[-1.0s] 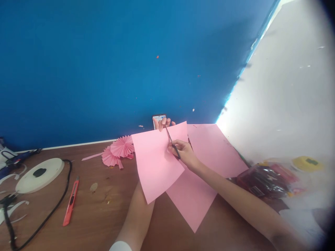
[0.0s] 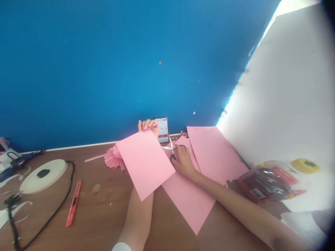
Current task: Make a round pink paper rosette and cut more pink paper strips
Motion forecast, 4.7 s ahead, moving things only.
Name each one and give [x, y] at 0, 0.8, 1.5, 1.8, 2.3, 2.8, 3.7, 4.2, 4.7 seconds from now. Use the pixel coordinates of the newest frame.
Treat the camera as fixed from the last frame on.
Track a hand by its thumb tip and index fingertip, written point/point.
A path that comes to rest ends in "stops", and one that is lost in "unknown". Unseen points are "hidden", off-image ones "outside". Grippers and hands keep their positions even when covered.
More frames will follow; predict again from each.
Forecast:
small pink paper sheet: hidden [146, 163] [148, 163] [148, 163] [146, 163] [147, 163] [156, 179] [230, 227] [230, 227]
black-handled scissors: [173, 150] [172, 156] [181, 147] [181, 148] [177, 150] [176, 156] stops
right hand: [174, 156]/[174, 145] [172, 164]/[170, 163] [188, 153]/[185, 154] [188, 155]/[184, 156] [179, 152]/[181, 150] [176, 154]/[176, 148] [178, 150]/[175, 142] [172, 162]/[168, 163] [195, 176]/[179, 166]

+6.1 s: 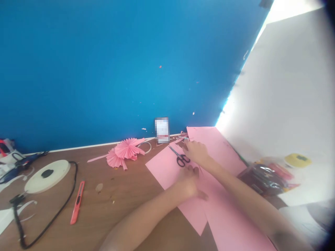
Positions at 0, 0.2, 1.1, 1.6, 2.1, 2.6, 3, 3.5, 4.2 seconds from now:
small pink paper sheet: [230, 223] [228, 221] [177, 163] [167, 152] [166, 164] [164, 175] [169, 183] [176, 188] [177, 187]
left hand: [211, 203]/[197, 175] [206, 203]/[198, 178] [171, 150]/[174, 142] [164, 134]/[165, 132] unknown
right hand: [185, 147]/[186, 144] [184, 147]/[184, 145] [185, 133]/[183, 135] [181, 142]/[180, 140] unknown

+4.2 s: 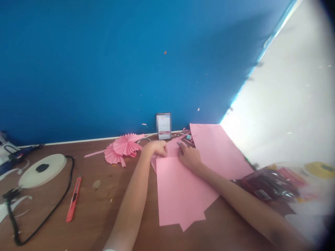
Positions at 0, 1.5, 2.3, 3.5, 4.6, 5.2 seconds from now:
small pink paper sheet: [178, 188] [179, 175] [176, 173] [175, 174] [174, 174] [171, 172]
black-handled scissors: [180, 146] [180, 146] [180, 146] [179, 145] [187, 146] [187, 146]
thin white tape roll: hidden hidden [149, 145] [151, 148] [158, 147] [161, 139]
left hand: [165, 157]/[167, 156] [164, 153]/[161, 154] [153, 150]/[150, 150] [159, 148]/[157, 148] [164, 140]/[162, 142] [163, 135]/[164, 140]
right hand: [182, 150]/[180, 145] [183, 149]/[181, 146] [184, 152]/[181, 146] [184, 149]/[180, 147] [175, 155]/[173, 154] [173, 161]/[164, 160]

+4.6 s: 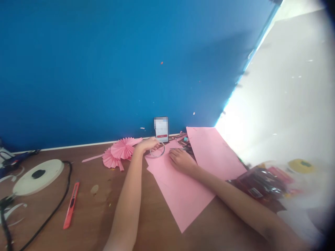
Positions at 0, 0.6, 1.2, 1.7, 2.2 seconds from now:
thin white tape roll: [156, 150] [159, 142] [163, 140] [165, 148] [173, 157]
left hand: [161, 143]/[160, 145] [160, 138]/[162, 143] [165, 137]/[162, 143] [167, 143]/[165, 148] [170, 149]/[169, 153]
right hand: [172, 158]/[170, 157] [170, 163]/[162, 162] [168, 162]/[165, 163] [174, 152]/[173, 145] [176, 150]/[174, 151]

